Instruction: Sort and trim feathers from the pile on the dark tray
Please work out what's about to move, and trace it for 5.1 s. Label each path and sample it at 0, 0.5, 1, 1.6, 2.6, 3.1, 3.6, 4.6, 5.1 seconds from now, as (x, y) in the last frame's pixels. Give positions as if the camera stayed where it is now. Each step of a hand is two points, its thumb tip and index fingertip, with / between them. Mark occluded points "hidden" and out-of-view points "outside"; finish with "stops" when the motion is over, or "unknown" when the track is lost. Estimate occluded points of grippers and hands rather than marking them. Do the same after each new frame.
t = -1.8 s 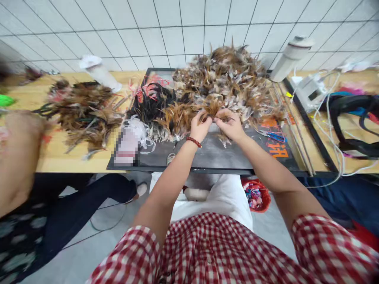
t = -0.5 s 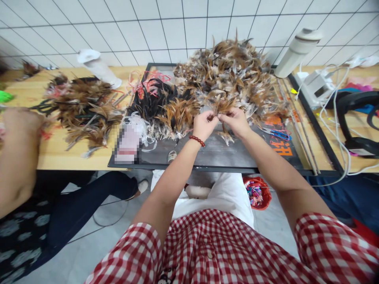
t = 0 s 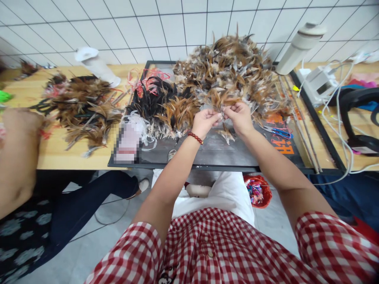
small bunch of brown feathers: (220, 104) (211, 102) (207, 106) (218, 105) (223, 109) (215, 106) (185, 118) hidden hidden
brown and white feather: (227, 136) (227, 136) (227, 136) (227, 136) (227, 136) (227, 136) (227, 136) (231, 111) (224, 112)
left hand: (226, 115)/(217, 115) (220, 112)/(216, 112) (217, 104)/(215, 109) (221, 112)/(212, 106) (215, 115)/(218, 118) (211, 116)/(210, 115) (187, 129)/(186, 129) (217, 109)/(222, 107) (226, 112)/(225, 115)
right hand: (219, 106)/(225, 109) (214, 115)/(218, 114) (216, 111)/(220, 114) (212, 115)/(218, 117) (218, 113)/(222, 118) (216, 113)/(217, 114) (220, 105)/(220, 107) (226, 103)/(234, 109) (219, 106)/(226, 112)

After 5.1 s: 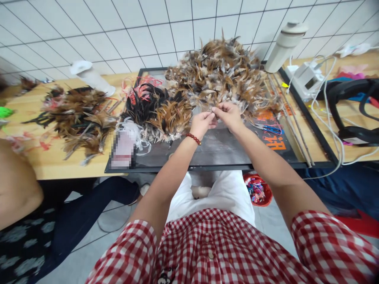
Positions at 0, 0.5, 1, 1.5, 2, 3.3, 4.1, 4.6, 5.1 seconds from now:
brown and white feather: (213, 113) (209, 109) (215, 109) (218, 105) (216, 108) hidden hidden hidden hidden
left hand: (216, 112)/(216, 115) (209, 110)/(210, 113) (217, 114)/(217, 118) (218, 115)/(218, 119) (215, 115)/(218, 118) (207, 112)/(209, 114) (202, 102)/(202, 109) (207, 106)/(207, 110) (210, 109)/(208, 112)
right hand: (208, 107)/(216, 113) (208, 110)/(212, 110) (212, 109)/(216, 113) (210, 109)/(216, 112) (210, 108)/(219, 114) (214, 113)/(213, 114) (215, 112)/(213, 114) (209, 105)/(214, 111) (208, 111)/(209, 114)

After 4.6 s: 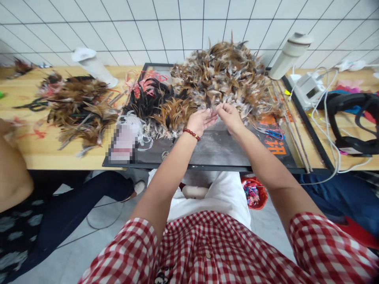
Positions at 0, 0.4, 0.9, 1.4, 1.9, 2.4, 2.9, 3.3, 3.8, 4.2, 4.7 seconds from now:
dark grey-brown feather: (214, 108) (213, 108) (220, 110) (209, 98) (185, 91) hidden hidden hidden hidden hidden hidden
small brown feather: hidden hidden hidden hidden hidden (225, 106) (217, 109) (225, 107) (224, 105) hidden hidden
left hand: (213, 106)/(212, 110) (215, 109)/(213, 112) (220, 116)/(220, 118) (211, 106)/(212, 108) (189, 96)/(193, 95) (211, 101)/(211, 106) (216, 111)/(216, 114) (225, 118)/(224, 122) (225, 113)/(220, 110) (212, 111)/(212, 111) (223, 109)/(219, 109)
right hand: (215, 105)/(218, 112) (213, 111)/(214, 114) (215, 108)/(216, 114) (214, 107)/(214, 110) (206, 114)/(206, 112) (218, 103)/(223, 109) (213, 109)/(218, 112) (222, 113)/(225, 118) (221, 101)/(224, 111) (215, 113)/(217, 97) (219, 109)/(217, 118)

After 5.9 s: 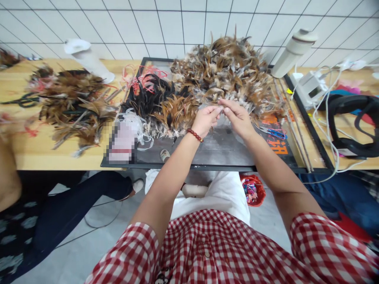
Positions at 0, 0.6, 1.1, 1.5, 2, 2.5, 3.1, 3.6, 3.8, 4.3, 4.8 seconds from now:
small bunch of brown and white feathers: (220, 110) (216, 112) (223, 117) (222, 113) (218, 111) (221, 116) (224, 115) (213, 113) (213, 109) (221, 112) (220, 117)
left hand: (226, 106)/(221, 113) (219, 110)/(221, 111) (229, 107)/(228, 113) (225, 109)/(223, 115) (221, 105)/(220, 111) (224, 109)/(223, 114) (228, 113)/(225, 119) (214, 105)/(215, 109) (216, 106)/(217, 111) (223, 107)/(221, 113) (222, 111)/(221, 117)
right hand: (224, 110)/(216, 102) (260, 89)/(246, 95) (223, 110)/(223, 114) (223, 122)/(226, 120) (221, 137)/(225, 134) (220, 109)/(224, 112) (223, 110)/(222, 113) (225, 111)/(225, 112) (224, 113)/(221, 114) (225, 105)/(224, 108) (221, 115)/(224, 119)

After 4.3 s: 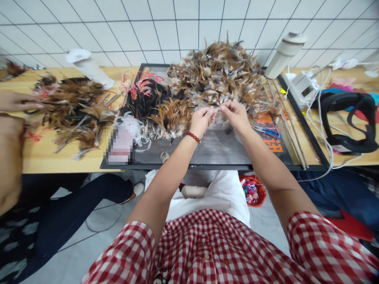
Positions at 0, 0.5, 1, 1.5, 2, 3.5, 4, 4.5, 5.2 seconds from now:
left hand: (217, 107)/(215, 114) (217, 111)/(216, 117) (219, 114)/(219, 118) (221, 114)/(219, 119) (217, 114)/(218, 117) (211, 102)/(212, 109) (215, 101)/(215, 109) (215, 108)/(215, 116) (210, 104)/(211, 111)
right hand: (219, 105)/(219, 109) (216, 116)/(218, 119) (219, 109)/(218, 112) (219, 112)/(213, 111) (219, 112)/(213, 108) (216, 107)/(219, 108) (210, 108)/(217, 107) (226, 101)/(226, 106) (215, 113)/(218, 116)

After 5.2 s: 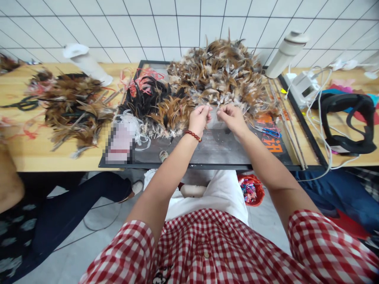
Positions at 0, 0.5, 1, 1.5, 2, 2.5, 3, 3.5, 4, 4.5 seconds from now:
small bunch of brown and white feathers: (210, 110) (214, 112) (216, 115) (212, 113) (215, 113) (211, 113) (212, 113) (214, 113) (217, 116) (217, 117)
left hand: (211, 104)/(212, 110) (216, 108)/(216, 112) (216, 108)/(216, 113) (213, 101)/(213, 108) (219, 106)/(218, 111) (213, 102)/(213, 107) (215, 102)/(214, 108) (216, 101)/(216, 108) (222, 106)/(219, 113) (224, 107)/(220, 116)
right hand: (215, 112)/(219, 115) (210, 116)/(217, 120) (209, 118)/(215, 119) (216, 109)/(222, 109) (216, 109)/(218, 110) (213, 116)/(209, 108) (216, 105)/(218, 111) (217, 107)/(220, 111) (222, 105)/(224, 110) (216, 107)/(221, 110)

